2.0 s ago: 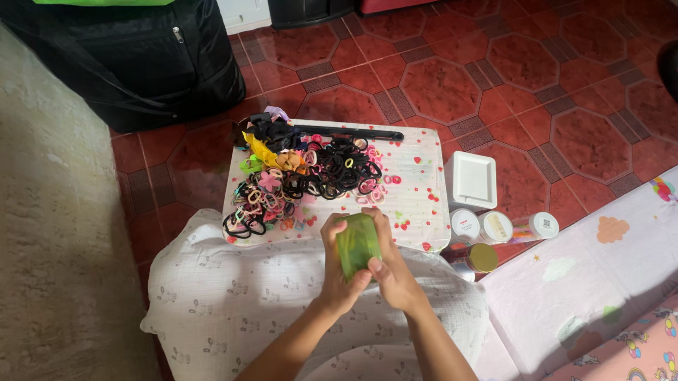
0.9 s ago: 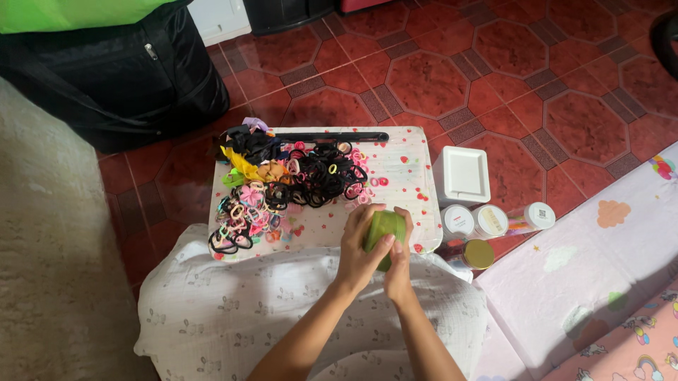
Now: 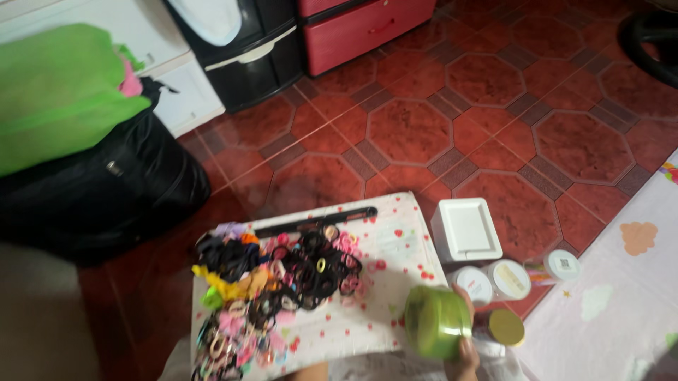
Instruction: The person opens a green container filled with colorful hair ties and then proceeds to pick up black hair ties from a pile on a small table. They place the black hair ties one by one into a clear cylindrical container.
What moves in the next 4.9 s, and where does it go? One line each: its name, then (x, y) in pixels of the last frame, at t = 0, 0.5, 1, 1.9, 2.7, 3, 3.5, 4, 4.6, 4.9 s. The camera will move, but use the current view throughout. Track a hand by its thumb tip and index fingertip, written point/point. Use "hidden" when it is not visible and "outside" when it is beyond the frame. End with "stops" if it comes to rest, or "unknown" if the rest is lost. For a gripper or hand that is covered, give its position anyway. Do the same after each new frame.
green plastic container: (432, 322) (441, 362) (419, 318) (399, 259) (400, 260) (395, 254) (421, 274) (403, 273) (397, 268) (402, 277)
green round lid: (445, 323) (457, 362) (432, 317) (400, 255) (403, 256) (398, 253) (425, 275) (407, 273) (399, 268) (407, 277)
left hand: (328, 285)/(329, 279) (325, 289)/(326, 283) (353, 295)/(353, 288) (394, 287)/(394, 282) (415, 276)/(402, 227) (420, 258)/(386, 224) (434, 294)/(423, 242) (424, 285)/(414, 248) (420, 268)/(398, 240) (420, 310)/(423, 257)
right hand: (466, 327)/(451, 292) (466, 328)/(437, 325) (448, 334)/(440, 285) (401, 299)/(400, 283) (436, 240)/(429, 238) (438, 244)/(425, 241) (436, 248)/(416, 237) (425, 256)/(423, 249) stops

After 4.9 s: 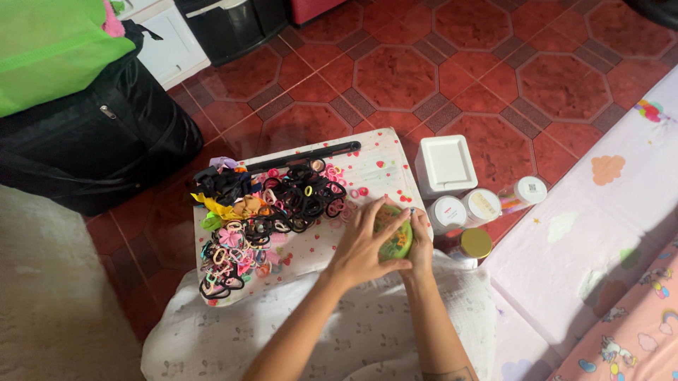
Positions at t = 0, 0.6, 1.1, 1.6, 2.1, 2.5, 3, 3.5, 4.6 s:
green plastic container: (393, 235) (386, 234) (381, 224) (378, 223) (371, 229) stops
green round lid: (393, 232) (386, 230) (378, 219) (375, 217) (337, 222) (319, 238) (323, 239) (321, 241) (366, 226)
left hand: (411, 263)/(408, 211) (408, 242)/(396, 204) (404, 222)/(372, 197) (395, 220)/(372, 193) (326, 217)/(332, 195) (291, 235)/(315, 211) (295, 235)/(320, 214) (294, 236)/(320, 215) (383, 241)/(368, 204)
right hand: (416, 213)/(409, 212) (414, 216)/(411, 213) (412, 230)/(412, 225) (407, 218)/(405, 215) (390, 228)/(386, 221) (386, 186)/(386, 177) (342, 177)/(343, 165) (341, 174)/(343, 170) (415, 213)/(411, 209)

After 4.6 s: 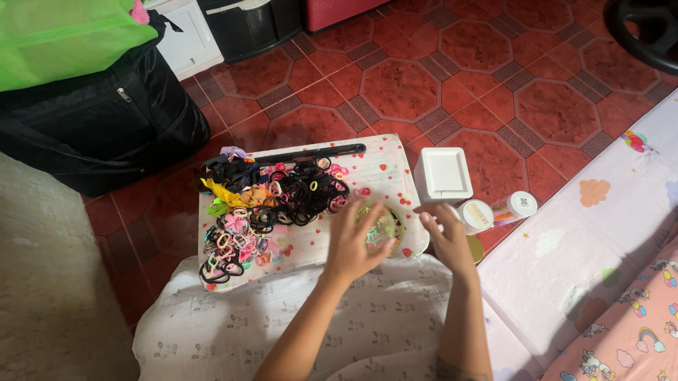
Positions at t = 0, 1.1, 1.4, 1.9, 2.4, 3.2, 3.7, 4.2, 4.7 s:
green plastic container: (381, 230) (386, 233) (406, 247) (398, 282) (368, 314) (427, 303) (537, 254) (511, 252) (504, 261)
green round lid: (374, 224) (387, 232) (410, 252) (403, 293) (366, 323) (435, 295) (541, 251) (513, 249) (506, 259)
clear cylindrical jar: (471, 219) (471, 219) (471, 219) (471, 219) (471, 219) (471, 219) (471, 219) (471, 219) (488, 221)
white jar lid with yellowish label: (478, 214) (478, 214) (478, 214) (478, 214) (478, 214) (478, 214) (478, 214) (478, 214) (496, 216)
left hand: (389, 240)/(377, 204) (398, 256)/(404, 207) (419, 267)/(415, 216) (415, 305)/(418, 256) (376, 351)/(388, 306) (386, 312)/(381, 260) (359, 326)/(360, 301) (360, 330)/(361, 308) (364, 331)/(364, 311)
right hand: (420, 216)/(416, 213) (445, 228)/(422, 226) (443, 257)/(433, 232) (418, 263)/(384, 250) (376, 280)/(348, 279) (444, 325)/(432, 258) (514, 249)/(552, 257) (507, 242)/(527, 245) (480, 231)/(488, 199)

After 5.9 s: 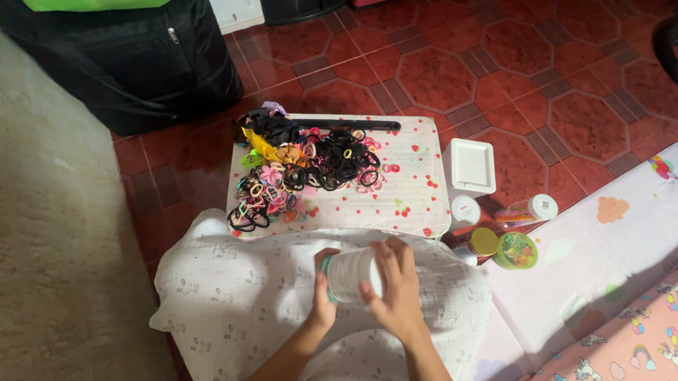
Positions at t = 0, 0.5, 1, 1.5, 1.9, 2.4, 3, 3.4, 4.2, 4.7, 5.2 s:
clear cylindrical jar: (349, 276) (337, 312) (340, 242) (346, 220) (343, 217) stops
white jar lid with yellowish label: (377, 273) (371, 291) (422, 195) stops
black hair tie: (369, 178) (369, 178) (369, 178) (370, 176) (367, 177) (338, 226) (336, 226) (334, 226) (326, 221) stops
black hair tie: hidden hidden hidden hidden hidden hidden (379, 158) (349, 205) (350, 220) stops
black hair tie: hidden hidden hidden hidden hidden hidden hidden hidden (372, 162) (385, 171) (354, 201)
left hand: (318, 274)/(336, 254) (327, 307)/(368, 282) (340, 272)/(325, 230) (358, 244)/(333, 205) stops
right hand: (361, 283)/(376, 242) (374, 321)/(352, 274) (401, 201)/(416, 181) (369, 191)/(368, 179) (371, 194)/(373, 184) (374, 185)/(377, 175) (381, 168)/(383, 160) (355, 223)/(353, 211) (368, 171)/(371, 159) (374, 164)/(377, 161) (372, 215)/(368, 205)

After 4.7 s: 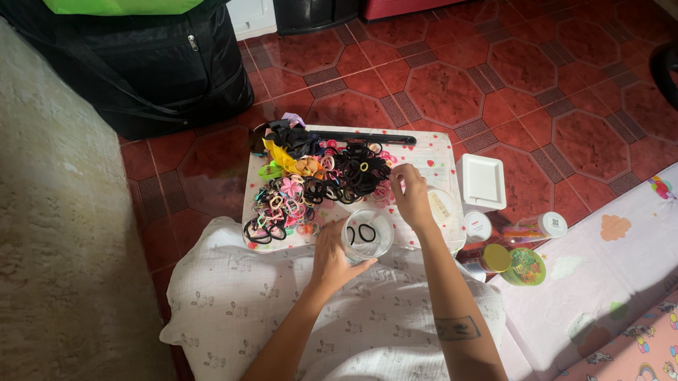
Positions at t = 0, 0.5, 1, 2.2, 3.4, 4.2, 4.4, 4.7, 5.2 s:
black hair tie: (402, 185) (376, 217) (365, 251) stops
black hair tie: hidden hidden hidden hidden (345, 189) (384, 172) (381, 195) (364, 232) (355, 242)
right hand: (391, 178)/(394, 175) (394, 231)/(392, 221) (386, 193)/(386, 184) (385, 229)/(387, 214) (345, 195)/(340, 184) (387, 178)/(389, 174) (385, 200)/(389, 195) (374, 248)/(371, 231) (360, 194)/(358, 181)

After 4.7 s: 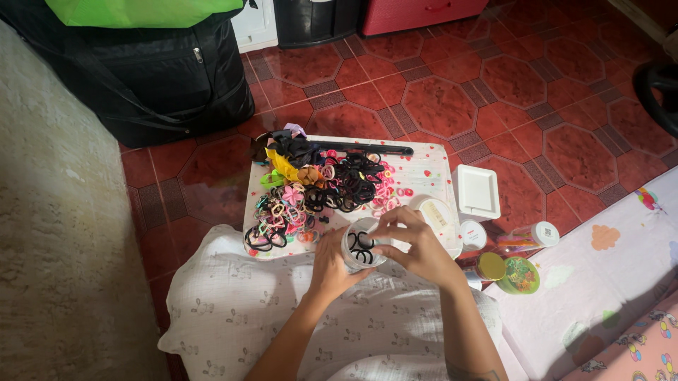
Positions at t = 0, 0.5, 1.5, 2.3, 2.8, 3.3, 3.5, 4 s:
black hair tie: (366, 239) (356, 250) (355, 250) hidden hidden hidden hidden hidden
black hair tie: hidden (362, 193) (372, 228) (359, 250) hidden hidden hidden hidden
black hair tie: hidden hidden hidden (337, 195) (376, 198) (361, 243) (360, 243) hidden
right hand: (375, 254)/(372, 238) (361, 203)/(359, 189) (384, 240)/(381, 230) (340, 192)/(336, 191) (389, 195)/(383, 198) (384, 223)/(375, 217) (351, 196)/(345, 189) (338, 199)/(332, 184)

